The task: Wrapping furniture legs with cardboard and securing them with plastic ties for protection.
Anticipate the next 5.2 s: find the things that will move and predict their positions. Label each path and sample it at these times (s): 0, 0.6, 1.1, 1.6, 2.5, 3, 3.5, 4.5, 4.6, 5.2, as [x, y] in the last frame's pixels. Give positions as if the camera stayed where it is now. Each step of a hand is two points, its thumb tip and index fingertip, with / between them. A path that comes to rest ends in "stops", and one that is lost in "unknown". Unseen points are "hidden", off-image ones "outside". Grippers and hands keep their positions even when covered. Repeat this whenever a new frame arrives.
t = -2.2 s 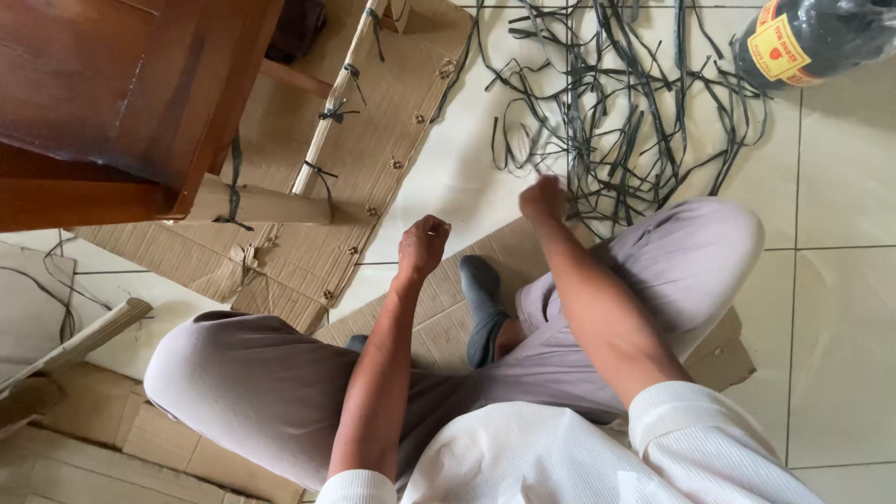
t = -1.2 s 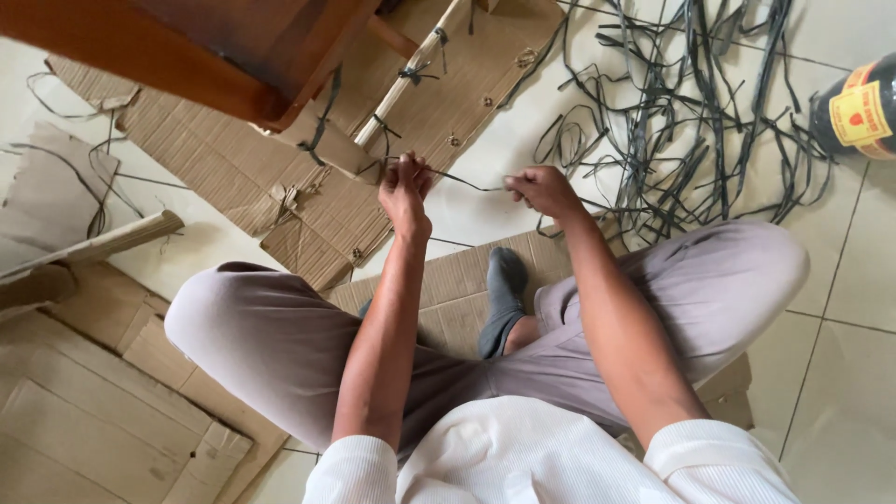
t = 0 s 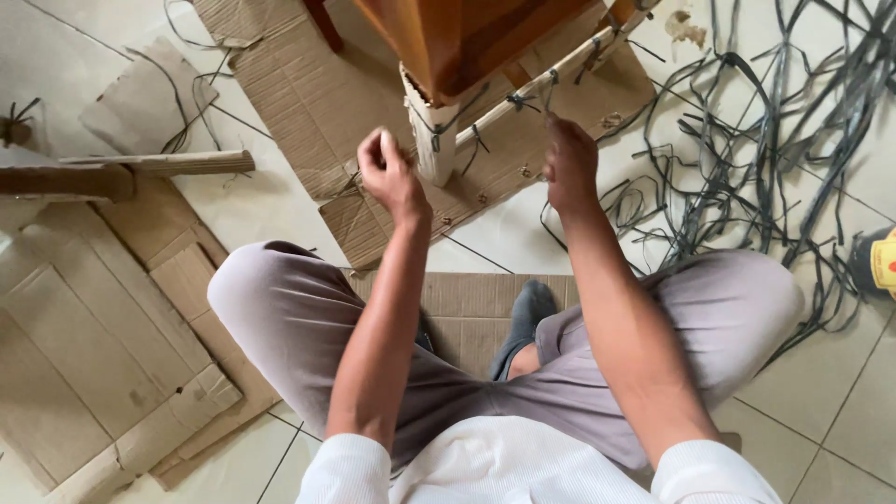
dark plastic tie strip: [550, 112] [441, 121] [452, 134] [455, 157] [446, 153] [438, 147] [447, 138] [450, 132] stops
left hand: [386, 132]/[384, 132] [418, 117]/[419, 111] [428, 146]/[431, 145] [463, 175]/[464, 172] [441, 159]/[447, 171] [434, 149]/[440, 156] [443, 150]/[445, 147] [431, 139]/[426, 141] [430, 137]/[426, 137] [426, 131]/[428, 120]
right hand: [550, 119]/[547, 132] [484, 105]/[481, 104] [476, 134]/[480, 142] [457, 151]/[460, 155] [455, 158]/[460, 158] [449, 157]/[446, 154] [454, 148]/[455, 143] [475, 140]/[475, 139] [474, 142]/[476, 139] [474, 148]/[468, 140]

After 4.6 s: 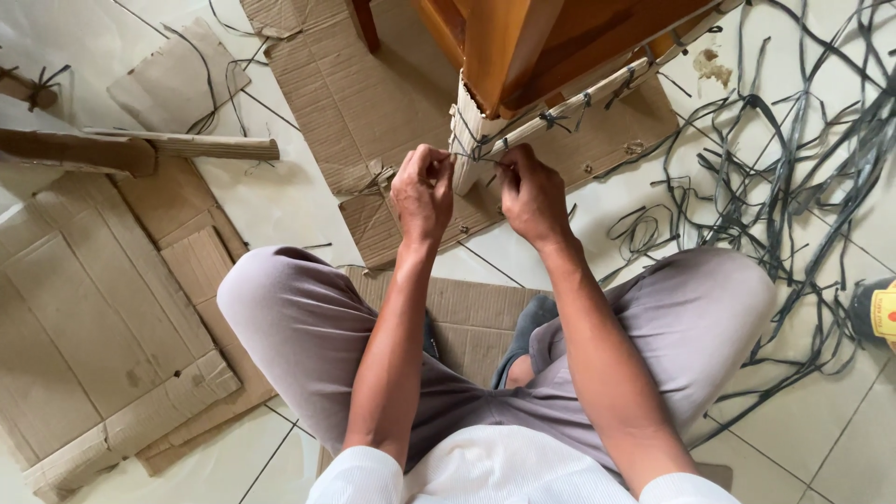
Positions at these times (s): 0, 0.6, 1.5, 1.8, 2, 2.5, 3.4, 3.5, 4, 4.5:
left hand: [454, 159]/[450, 158] [449, 152]/[454, 142] [448, 153]/[464, 161] [465, 163]/[468, 164] [462, 162]/[466, 165] [461, 159]/[465, 162] [461, 161]/[465, 162] [467, 165]/[467, 157] [461, 158]/[460, 159] [460, 144]/[459, 149]
right hand: [498, 168]/[500, 166] [497, 173]/[492, 165] [476, 170]/[470, 164] [474, 171]/[471, 168] [472, 173]/[472, 167] [477, 168]/[483, 167] [476, 174]/[473, 166] [477, 173]/[472, 166] [476, 172]/[476, 168] [490, 173]/[492, 179]

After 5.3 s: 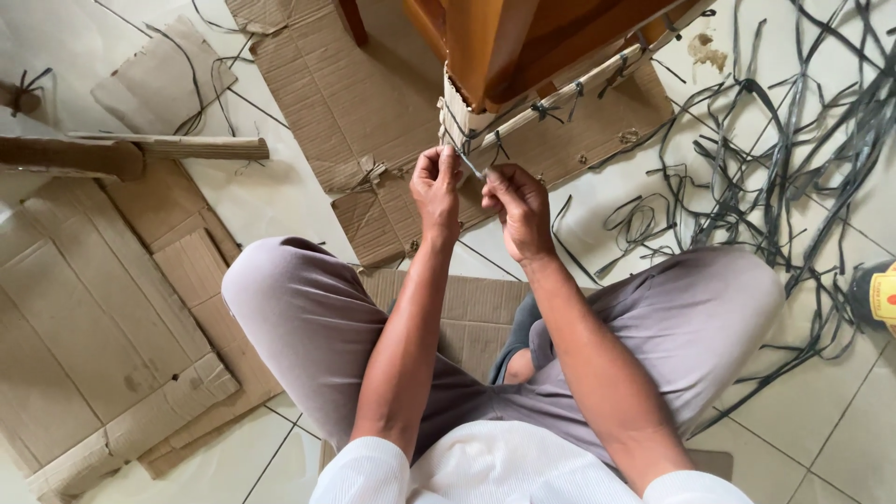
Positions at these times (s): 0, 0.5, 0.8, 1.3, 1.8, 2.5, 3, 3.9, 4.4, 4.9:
dark plastic tie strip: [466, 158] [469, 165] [453, 171] [445, 134] stops
dark plastic tie strip: [556, 235] [556, 235] [553, 234] [550, 232] [538, 242] [546, 231] [523, 218] [521, 187] [493, 125] [490, 144]
left hand: [450, 147]/[452, 151] [456, 170]/[463, 177] [491, 203]/[492, 213] [517, 223]/[515, 226] [526, 229]/[522, 231] [527, 228]/[521, 232] [517, 203]/[515, 207] [447, 156]/[439, 146] [442, 159]/[422, 131] [454, 166]/[423, 83]
right hand: [491, 173]/[488, 178] [516, 171]/[515, 174] [542, 201]/[541, 198] [551, 258]/[557, 247] [550, 254]/[551, 251] [543, 240]/[541, 241] [523, 223]/[521, 234] [524, 173]/[518, 183] [477, 116]/[479, 122] [493, 127]/[503, 90]

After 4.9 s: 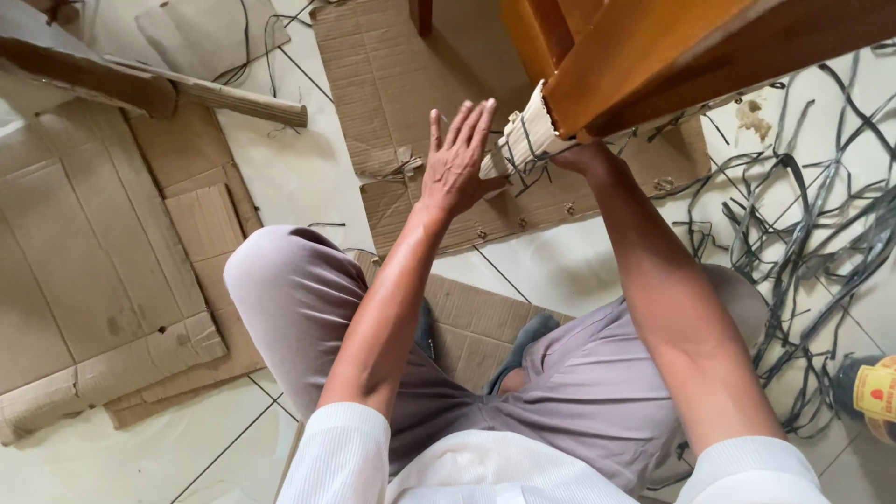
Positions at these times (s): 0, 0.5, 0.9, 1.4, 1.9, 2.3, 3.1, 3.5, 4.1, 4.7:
dark plastic tie strip: [537, 170] [527, 183] [509, 177] [500, 178] [492, 179] [496, 184] [496, 184] [493, 180] [500, 181] [497, 169]
left hand: [500, 184]/[492, 101] [501, 183]/[479, 141] [501, 175]/[488, 175] [497, 175]/[501, 173] [488, 187]/[485, 185] [499, 192]/[494, 195] [495, 187]/[490, 184] [490, 179]/[488, 179] [495, 184]/[493, 185] [486, 160]/[496, 170]
right hand: [537, 154]/[551, 122] [545, 146]/[544, 156] [524, 169]/[522, 174] [505, 185]/[505, 185] [495, 180]/[497, 178] [501, 176]/[500, 177] [499, 174]/[499, 178] [498, 179]/[501, 182] [511, 183]/[505, 175] [504, 180]/[504, 177]

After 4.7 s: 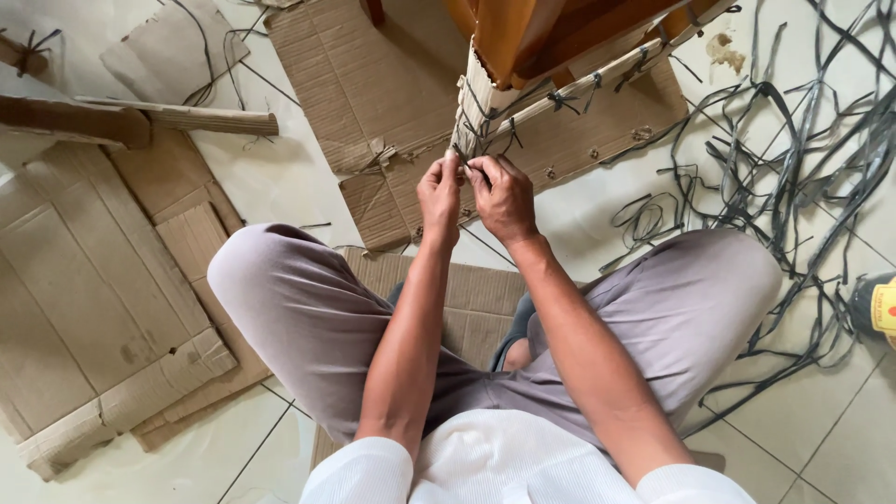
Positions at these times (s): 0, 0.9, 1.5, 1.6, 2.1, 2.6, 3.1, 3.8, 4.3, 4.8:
left hand: [450, 151]/[463, 160] [463, 164]/[461, 154] [463, 175]/[461, 171] [459, 171]/[456, 168] [437, 156]/[435, 159] [444, 165]/[451, 160] [452, 174]/[467, 174] [440, 162]/[456, 157] [458, 183]/[466, 181] [452, 145]/[464, 164]
right hand: [469, 170]/[469, 167] [472, 167]/[468, 162] [486, 174]/[484, 166] [492, 168]/[492, 163] [509, 159]/[509, 158] [503, 172]/[497, 165] [495, 180]/[489, 170] [500, 171]/[497, 167] [479, 169]/[476, 157] [477, 171]/[477, 164]

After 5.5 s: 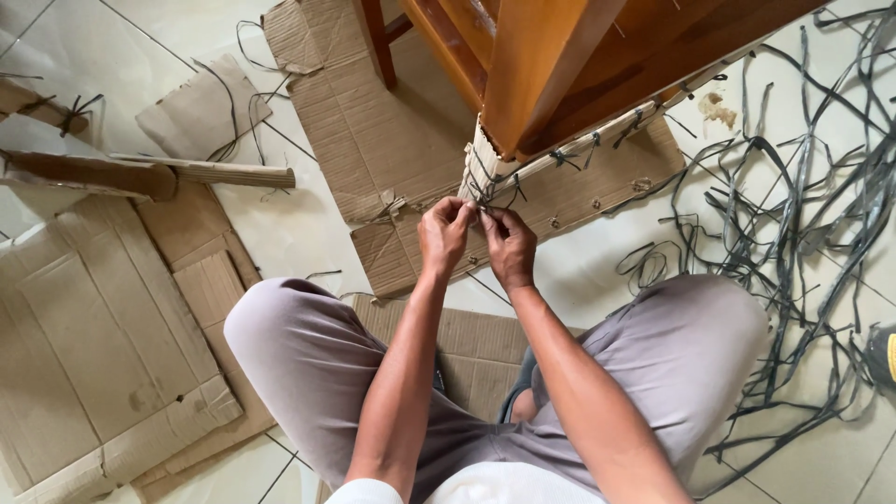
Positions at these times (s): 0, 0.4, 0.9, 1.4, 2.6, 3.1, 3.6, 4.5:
left hand: [473, 207]/[476, 206] [474, 208]/[476, 210] [471, 203]/[476, 212] [476, 207]/[473, 204] [463, 189]/[465, 191] [479, 235]/[481, 246] [514, 276]/[513, 277] [531, 285]/[526, 286]
right hand: [481, 216]/[480, 213] [486, 214]/[486, 212] [483, 217]/[482, 212] [483, 217]/[480, 214] [483, 229]/[485, 232] [486, 266]/[489, 269] [533, 285]/[533, 281] [576, 287]/[581, 275]

